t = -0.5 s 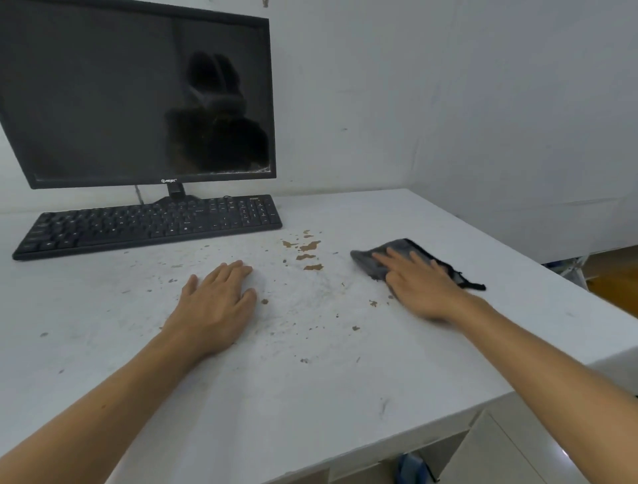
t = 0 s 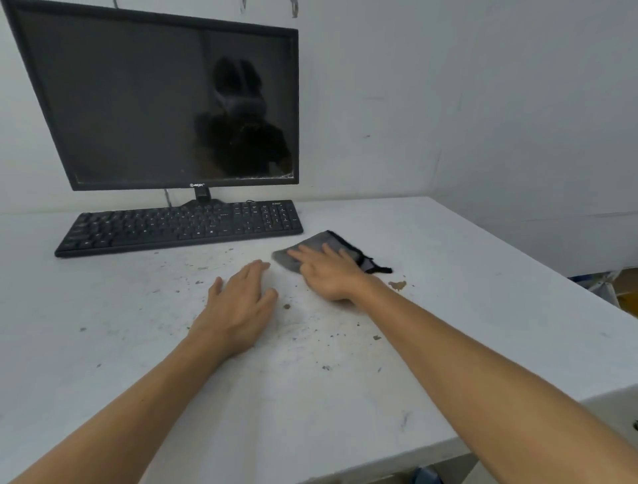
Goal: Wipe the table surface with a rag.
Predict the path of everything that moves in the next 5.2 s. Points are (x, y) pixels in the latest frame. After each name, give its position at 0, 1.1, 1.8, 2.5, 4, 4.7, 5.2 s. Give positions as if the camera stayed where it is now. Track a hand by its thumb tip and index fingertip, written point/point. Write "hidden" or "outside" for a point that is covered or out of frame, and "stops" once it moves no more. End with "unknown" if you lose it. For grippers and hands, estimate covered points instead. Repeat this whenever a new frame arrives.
gray rag with black trim: (325, 254) (220, 304) (167, 305) (275, 310) (401, 254) (346, 346) (361, 311)
left hand: (269, 285)/(269, 261) (144, 311)/(149, 283) (98, 304)/(110, 273) (147, 322)/(161, 290) (311, 317)/(310, 280) (303, 310)/(283, 285) (350, 258)/(364, 253)
right hand: (304, 265)/(291, 249) (193, 333)/(168, 310) (115, 341)/(95, 319) (272, 331)/(242, 308) (378, 253)/(369, 241) (345, 356)/(311, 329) (391, 300)/(373, 288)

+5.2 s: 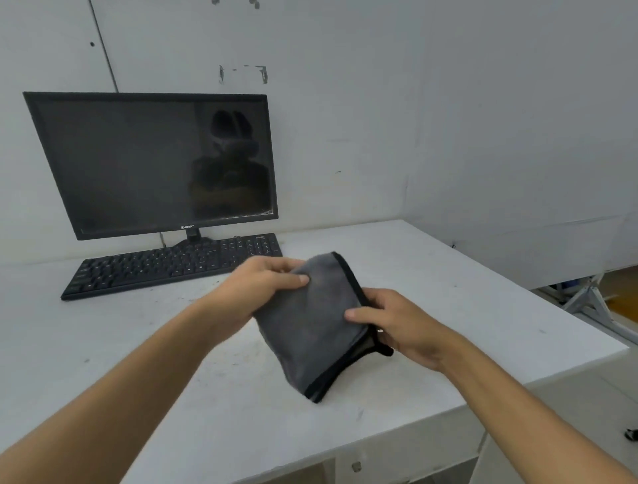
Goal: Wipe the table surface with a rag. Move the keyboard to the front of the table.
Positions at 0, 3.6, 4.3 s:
gray rag with black trim: (319, 324) (361, 244) (361, 244)
black keyboard: (176, 264) (173, 332) (157, 357)
left hand: (308, 281)/(319, 276) outside outside
right hand: (345, 313)/(333, 305) (287, 302)/(294, 313) (266, 349)/(269, 321)

